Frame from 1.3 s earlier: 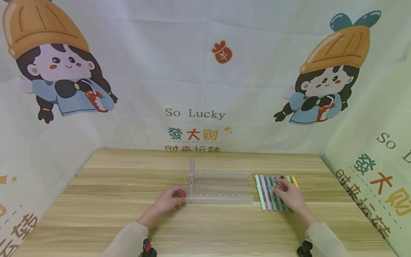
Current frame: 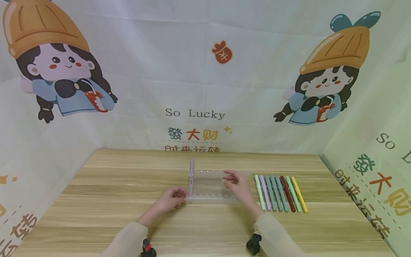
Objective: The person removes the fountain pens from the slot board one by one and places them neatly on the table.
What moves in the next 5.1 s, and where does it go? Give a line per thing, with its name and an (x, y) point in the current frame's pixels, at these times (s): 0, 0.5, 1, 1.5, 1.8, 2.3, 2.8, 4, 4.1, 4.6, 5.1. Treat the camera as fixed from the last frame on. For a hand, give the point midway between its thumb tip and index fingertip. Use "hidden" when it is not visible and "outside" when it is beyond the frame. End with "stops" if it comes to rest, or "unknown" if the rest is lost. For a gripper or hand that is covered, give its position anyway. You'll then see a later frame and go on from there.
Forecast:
pale pink fountain pen: (191, 178) (191, 178) (191, 178) (191, 178) (191, 178) (191, 178) (191, 178) (215, 173) (217, 173) (230, 177) (251, 179)
right hand: (218, 173) (206, 169) (198, 170) (192, 170) (191, 170) (189, 170) (189, 171) (210, 164) (213, 164) (224, 167) (243, 169)

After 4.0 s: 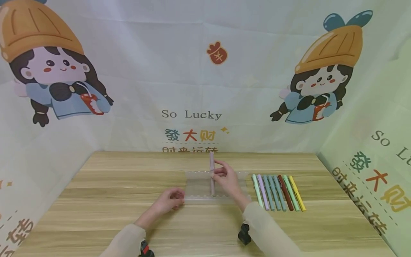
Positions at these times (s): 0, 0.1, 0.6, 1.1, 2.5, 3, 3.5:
pale pink fountain pen: (213, 173) (214, 174) (228, 177) (248, 179) (301, 190) (306, 192) (306, 193)
right hand: (208, 165) (210, 165) (222, 168) (241, 169) (288, 181) (293, 182) (293, 184)

